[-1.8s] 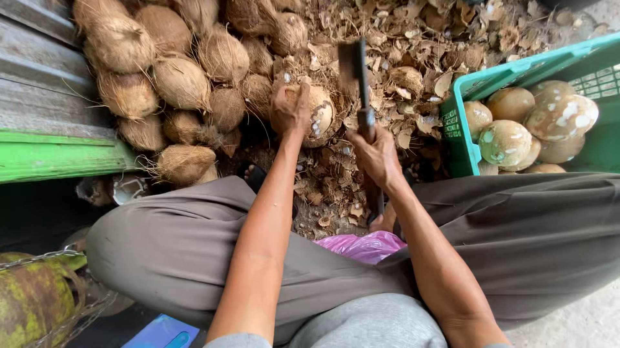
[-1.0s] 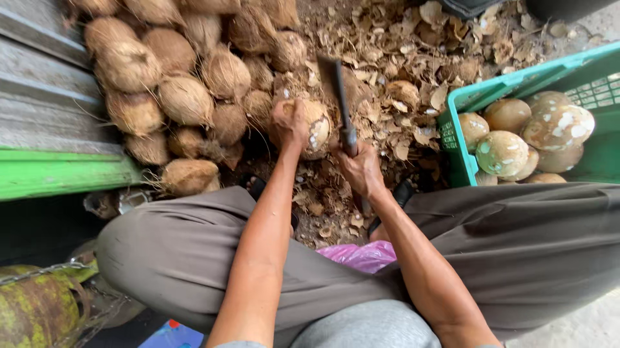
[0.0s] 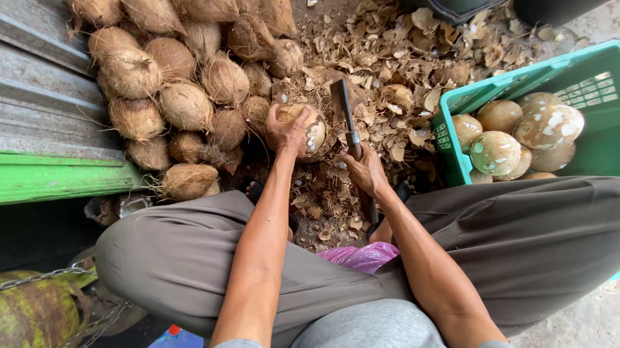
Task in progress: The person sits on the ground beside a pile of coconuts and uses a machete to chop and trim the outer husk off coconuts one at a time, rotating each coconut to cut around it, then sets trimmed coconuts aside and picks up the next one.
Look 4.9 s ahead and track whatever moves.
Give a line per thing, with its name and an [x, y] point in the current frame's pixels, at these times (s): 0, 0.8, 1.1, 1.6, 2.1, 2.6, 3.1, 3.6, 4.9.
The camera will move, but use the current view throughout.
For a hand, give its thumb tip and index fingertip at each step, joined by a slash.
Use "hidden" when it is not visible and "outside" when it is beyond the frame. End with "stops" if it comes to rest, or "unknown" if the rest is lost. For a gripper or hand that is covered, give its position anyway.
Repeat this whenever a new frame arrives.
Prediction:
machete with dark handle: [353, 136] [344, 144] [364, 126] [345, 140] [347, 145] [348, 147] [347, 144] [342, 144] [368, 132]
left hand: [309, 106]/[280, 102] [293, 105]/[285, 109] [294, 106]/[285, 110] [294, 107]/[285, 111] [301, 108]/[285, 106] [297, 101]/[281, 111] [290, 102]/[271, 113] [290, 104]/[279, 114] [297, 111]/[280, 121]
right hand: [341, 152]/[346, 157] [338, 155]/[339, 165] [343, 142]/[348, 154] [340, 160]/[344, 166] [339, 164]/[343, 170] [337, 165]/[343, 171] [337, 156]/[348, 168] [339, 158]/[344, 169] [350, 151]/[355, 166]

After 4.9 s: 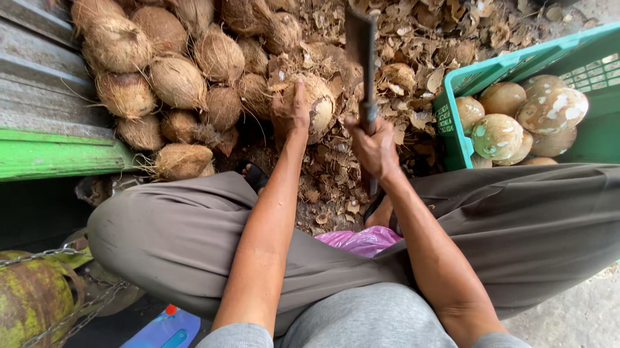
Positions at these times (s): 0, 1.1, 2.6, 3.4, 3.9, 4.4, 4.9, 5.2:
machete with dark handle: [368, 104] [350, 117] [343, 117] [355, 114] [359, 112] [366, 97] [353, 118] [349, 124]
left hand: [295, 83]/[277, 96] [301, 79]/[282, 92] [296, 80]/[292, 97] [301, 76]/[287, 97] [305, 86]/[271, 88] [296, 84]/[292, 94] [297, 82]/[292, 94] [296, 86]/[293, 106]
right hand: [349, 124]/[354, 140] [343, 132]/[349, 145] [336, 128]/[345, 145] [342, 133]/[354, 139] [349, 128]/[357, 137] [348, 121]/[354, 137] [340, 133]/[346, 145] [343, 144]/[349, 151]

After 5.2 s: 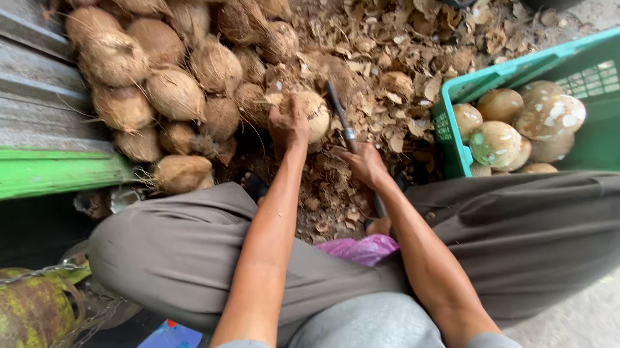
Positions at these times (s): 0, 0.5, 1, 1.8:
partly shelled coconut: [302, 119] [301, 125] [300, 132] [293, 134]
machete with dark handle: [348, 132] [349, 136] [339, 147] [335, 151]
left hand: [294, 95]/[291, 115] [289, 98]/[285, 112] [284, 103]/[280, 111] [283, 106]/[265, 117]
right hand: [342, 152]/[348, 160] [340, 151]/[338, 159] [328, 158]/[336, 168] [328, 168]/[340, 179]

